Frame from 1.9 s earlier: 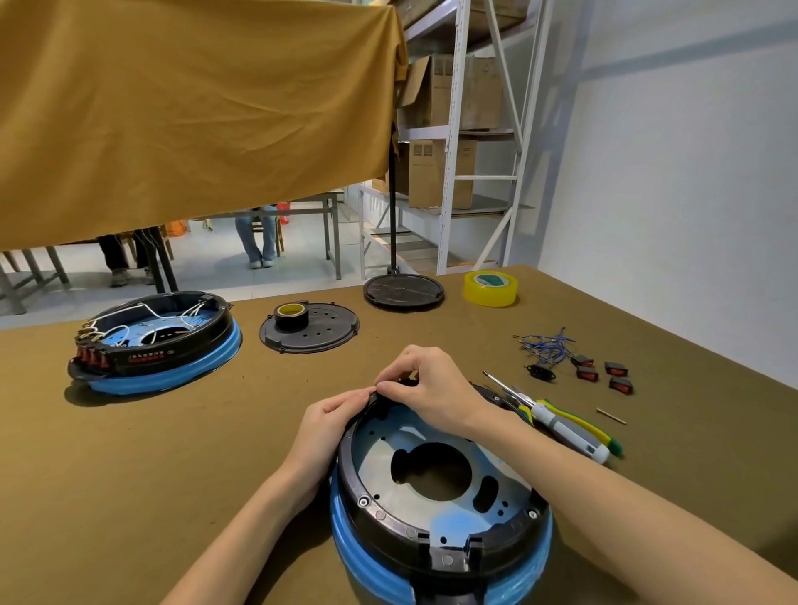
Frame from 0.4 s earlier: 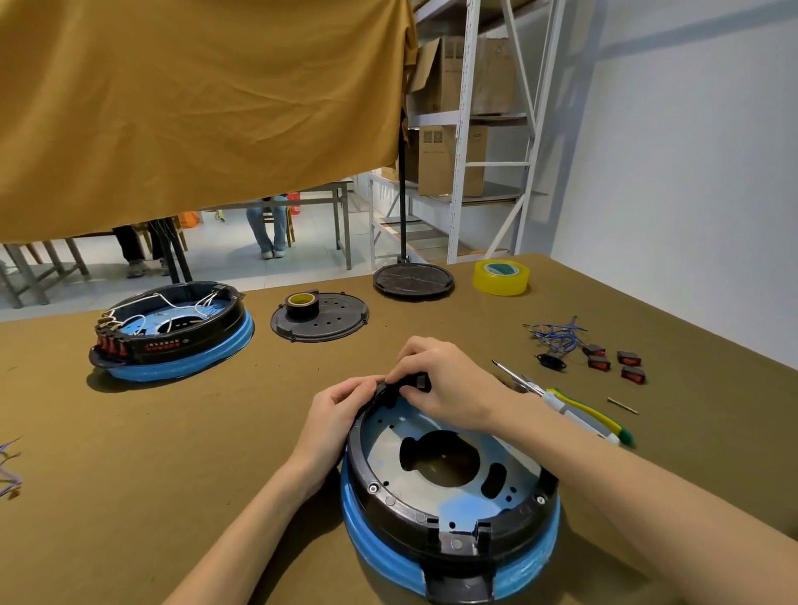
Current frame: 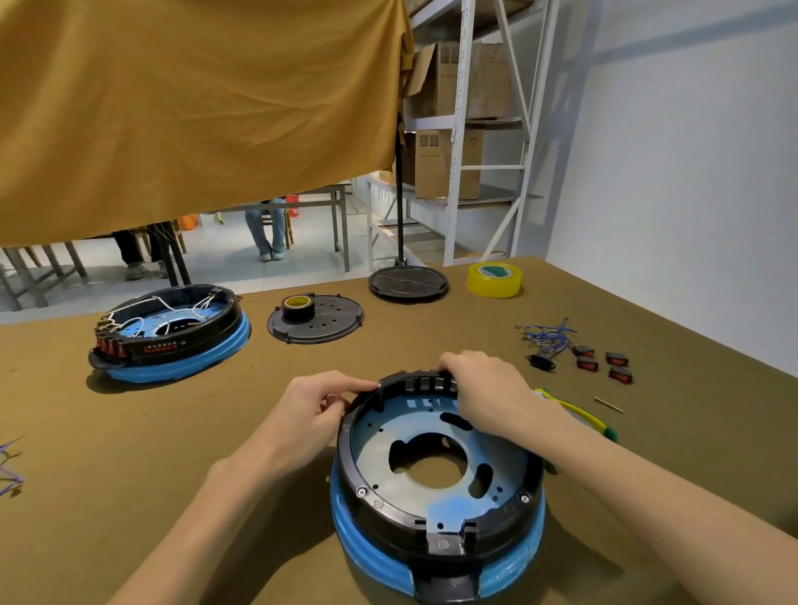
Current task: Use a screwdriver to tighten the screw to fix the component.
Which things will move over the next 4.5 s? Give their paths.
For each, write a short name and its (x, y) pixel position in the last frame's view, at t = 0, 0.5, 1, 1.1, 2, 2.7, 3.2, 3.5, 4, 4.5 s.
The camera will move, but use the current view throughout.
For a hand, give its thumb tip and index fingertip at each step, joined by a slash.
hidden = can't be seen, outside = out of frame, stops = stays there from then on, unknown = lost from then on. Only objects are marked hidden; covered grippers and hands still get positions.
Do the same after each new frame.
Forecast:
blue and black round housing: (438, 484) (433, 481) (391, 430) (390, 430) (418, 365) (428, 423) (428, 425) (428, 426) (428, 429) (435, 442)
long metal screw: (608, 404) (608, 404) (608, 404) (608, 404) (608, 404) (608, 404) hidden hidden hidden (353, 397)
left hand: (340, 393)/(378, 384) (334, 448)/(346, 415) (370, 477)/(356, 449) (376, 472)/(361, 447) (355, 315)/(353, 327) (360, 387)/(360, 412) (360, 391)/(364, 420) (359, 391)/(367, 418) (358, 389)/(369, 417) (352, 400)/(358, 441)
right hand: (458, 392)/(442, 376) (361, 430)/(367, 414) (441, 465)/(433, 449) (425, 469)/(433, 454) (459, 310)/(471, 263) (511, 344)/(500, 358) (613, 391)/(604, 389) (620, 394)/(609, 394) (390, 338)/(392, 332) (353, 385)/(356, 380)

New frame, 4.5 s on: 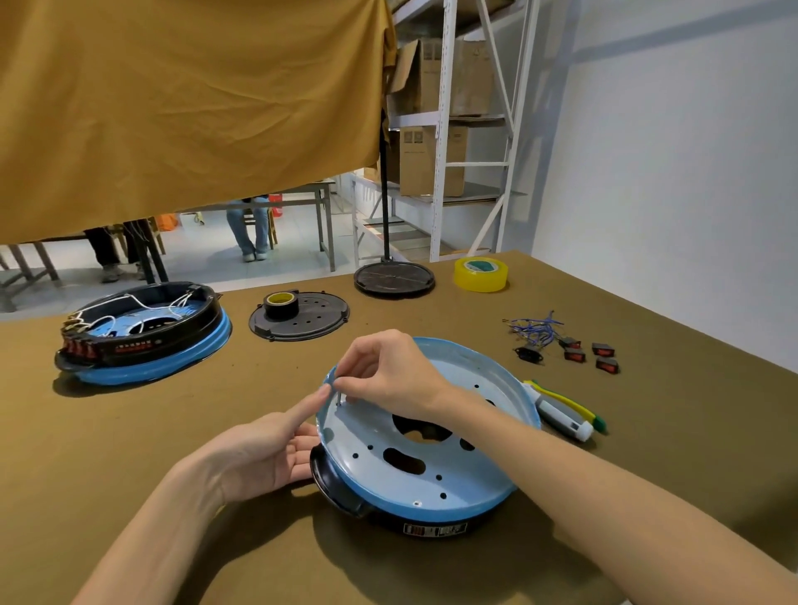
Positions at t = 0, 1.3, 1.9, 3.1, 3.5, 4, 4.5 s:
blue and black round housing: (424, 437) (425, 437) (427, 437) (398, 412) (397, 411) (405, 414) (403, 418)
long metal screw: (338, 393) (331, 407) (329, 405) (308, 404) stops
grey and white screwdriver: (547, 408) (547, 408) (547, 408) (517, 383) (525, 393) (427, 290) (345, 290)
left hand: (337, 395)/(344, 439) (335, 396)/(343, 439) (336, 395)/(344, 438) (318, 378)/(319, 422) (321, 383)/(319, 423) (323, 383)/(328, 428) (323, 378)/(335, 425)
right hand: (338, 380)/(341, 375) (340, 395)/(333, 398) (331, 399)/(333, 397) (514, 380)/(528, 382) (530, 397)/(535, 381) (436, 277)/(449, 271) (351, 247)/(362, 251)

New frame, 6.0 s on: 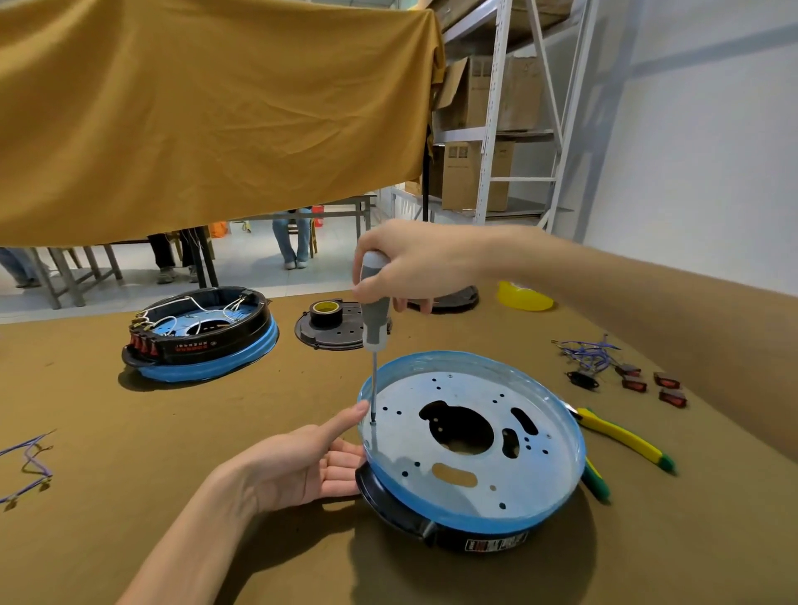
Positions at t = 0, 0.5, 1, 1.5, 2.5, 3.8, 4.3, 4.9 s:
right hand: (350, 285)/(362, 276) (350, 299)/(361, 274) (346, 294)/(369, 268) (355, 305)/(363, 274) (358, 293)/(363, 262) (353, 299)/(362, 270) (368, 319)/(361, 265) (357, 311)/(354, 265)

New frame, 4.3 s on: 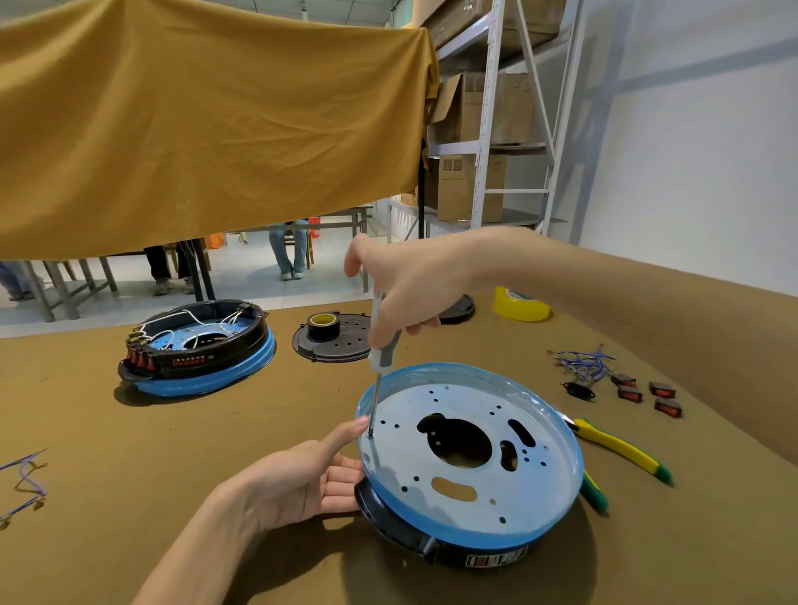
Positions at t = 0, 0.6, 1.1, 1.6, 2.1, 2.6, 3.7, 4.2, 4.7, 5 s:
right hand: (366, 333)/(358, 280) (355, 326)/(352, 280) (356, 329)/(353, 287) (364, 322)/(363, 282) (356, 328)/(354, 288) (365, 323)/(363, 284) (352, 326)/(367, 307) (349, 334)/(374, 314) (358, 334)/(376, 317) (382, 323)/(400, 307)

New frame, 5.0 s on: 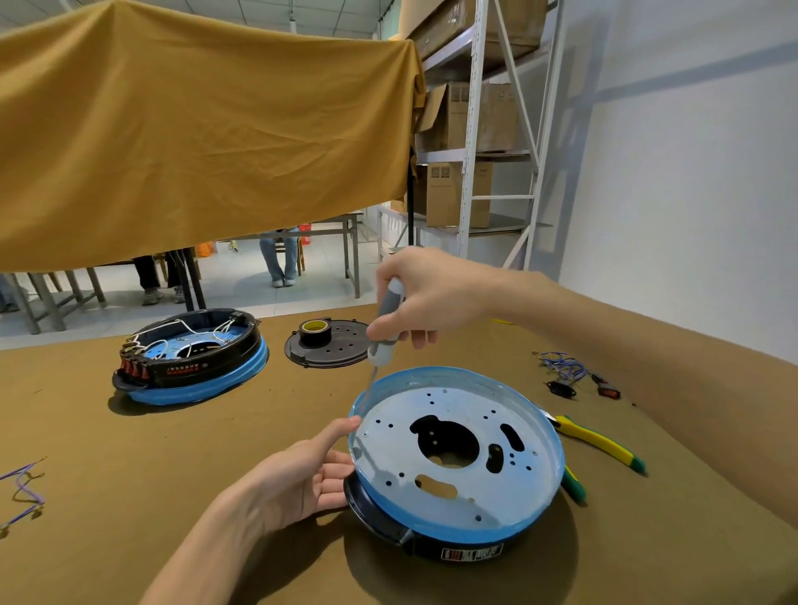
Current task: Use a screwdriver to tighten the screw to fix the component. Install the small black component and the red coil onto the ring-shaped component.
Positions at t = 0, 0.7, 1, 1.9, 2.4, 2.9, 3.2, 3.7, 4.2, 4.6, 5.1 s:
blue and black round housing: (454, 462) (386, 377) (410, 390) (411, 446) (420, 448) (420, 444) (420, 443) (433, 445) (432, 450) (433, 459) (435, 461)
grey and white screwdriver: (383, 343) (530, 405) (514, 416) stops
left hand: (369, 427)/(366, 463) (368, 344)/(344, 305) (410, 448)/(409, 352) (383, 457)/(383, 452) (421, 497)/(410, 466) (414, 502)/(406, 470) (420, 505)/(416, 469) (409, 497)/(406, 463) (414, 503)/(407, 476) (400, 517)/(379, 480) (392, 524)/(386, 478)
right hand: (370, 329)/(387, 314) (501, 396)/(518, 391) (489, 402)/(503, 398) (458, 379)/(449, 355) (430, 480)/(445, 482) (421, 482)/(439, 478) (404, 490)/(415, 482) (446, 485)/(460, 475) (438, 500)/(452, 491) (435, 514)/(450, 504) (428, 518)/(449, 506)

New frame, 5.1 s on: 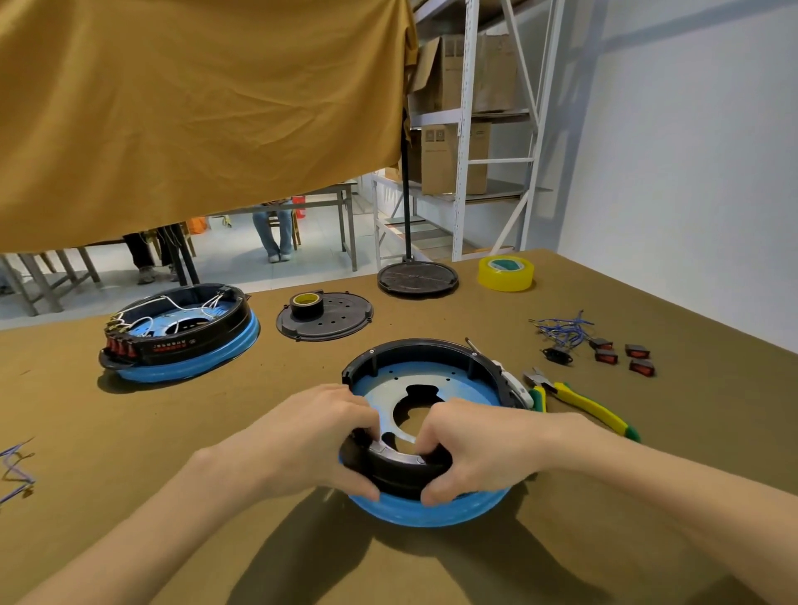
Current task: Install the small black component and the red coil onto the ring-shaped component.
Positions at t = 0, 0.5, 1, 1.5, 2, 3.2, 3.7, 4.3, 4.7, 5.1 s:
blue and black round housing: (426, 432) (424, 432) (424, 437) (430, 437) (426, 440) (427, 438) (416, 444) stops
small black socket component: (557, 355) (557, 355) (557, 355) (557, 355) (557, 355) (523, 324) (491, 342) (495, 348) (509, 346) (494, 306)
left hand: (383, 494)/(377, 449) (376, 367)/(364, 345) (351, 377)/(359, 384) (452, 389)/(458, 380) (452, 393)/(457, 378) (413, 371)/(408, 331) (397, 360)/(411, 340) (483, 357)/(489, 353) (476, 367)/(484, 369) (458, 326)/(464, 318)
right hand: (419, 488)/(441, 475) (393, 386)/(399, 386) (385, 411)/(387, 382) (449, 355)/(479, 370) (446, 353)/(469, 363) (524, 327)/(513, 323) (493, 346)/(480, 334) (498, 354)/(480, 339) (509, 363)/(488, 336) (488, 312)/(478, 297)

